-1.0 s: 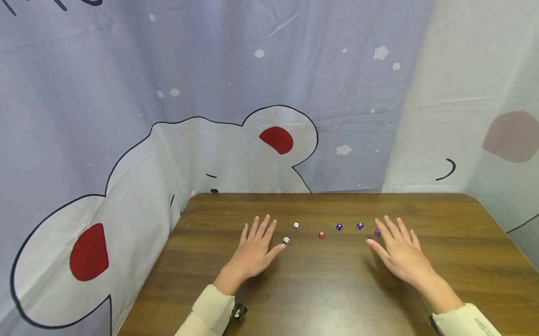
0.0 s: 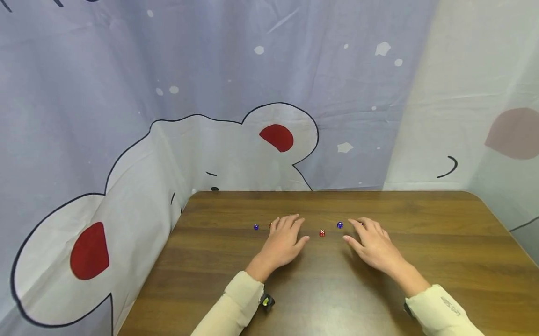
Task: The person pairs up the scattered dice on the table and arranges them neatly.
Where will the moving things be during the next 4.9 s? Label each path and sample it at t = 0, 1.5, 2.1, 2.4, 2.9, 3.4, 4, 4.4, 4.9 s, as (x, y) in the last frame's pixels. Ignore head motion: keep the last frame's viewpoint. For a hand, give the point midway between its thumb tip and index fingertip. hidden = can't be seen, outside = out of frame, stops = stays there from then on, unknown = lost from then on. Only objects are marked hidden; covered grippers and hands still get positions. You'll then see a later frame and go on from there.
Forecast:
red die: (322, 233) (322, 233) (323, 235) (323, 237) (323, 243) (322, 251) (322, 257) (322, 260) (322, 265)
left hand: (303, 227) (316, 232) (316, 236) (316, 238) (315, 244) (315, 251) (315, 257) (314, 260) (315, 264)
right hand: (342, 227) (322, 232) (320, 235) (320, 237) (321, 243) (320, 251) (320, 257) (320, 261) (320, 264)

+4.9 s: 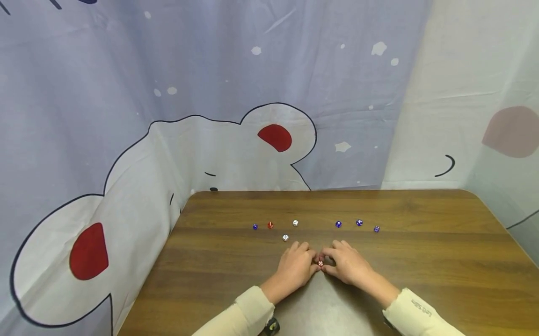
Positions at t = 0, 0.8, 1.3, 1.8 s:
red die: (321, 264) (323, 273) (323, 280) (325, 287)
left hand: (314, 263) (316, 273) (317, 280) (318, 286)
right hand: (319, 263) (320, 272) (321, 280) (323, 286)

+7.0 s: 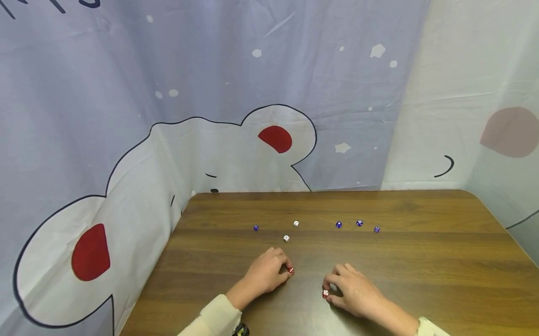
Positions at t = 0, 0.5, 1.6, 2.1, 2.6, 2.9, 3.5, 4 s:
red die: (291, 271) (300, 281) (313, 292) stops
left hand: (287, 270) (295, 280) (308, 291) (310, 292) (310, 293) (310, 293) (310, 293) (294, 264)

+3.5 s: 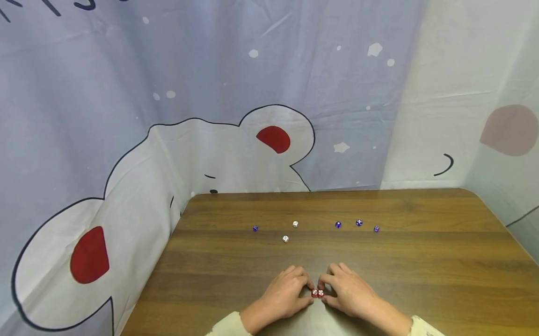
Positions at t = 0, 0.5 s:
left hand: (309, 294) (293, 264)

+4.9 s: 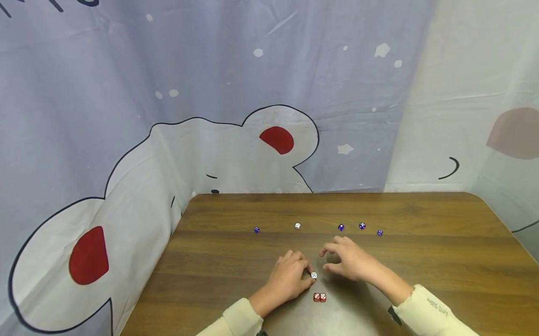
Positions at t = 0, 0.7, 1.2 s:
right hand: (319, 261) (303, 230) (297, 226)

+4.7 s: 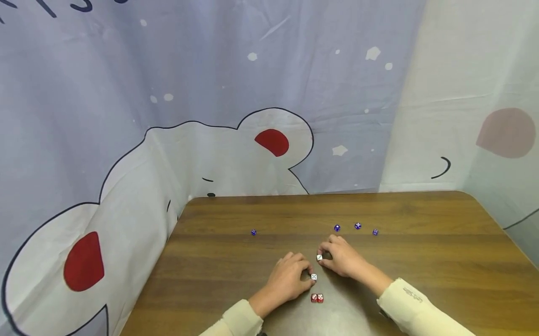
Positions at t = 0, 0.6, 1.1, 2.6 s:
white die: (319, 258) (321, 266) (321, 272) (320, 279)
right hand: (317, 258) (319, 266) (319, 272) (316, 279)

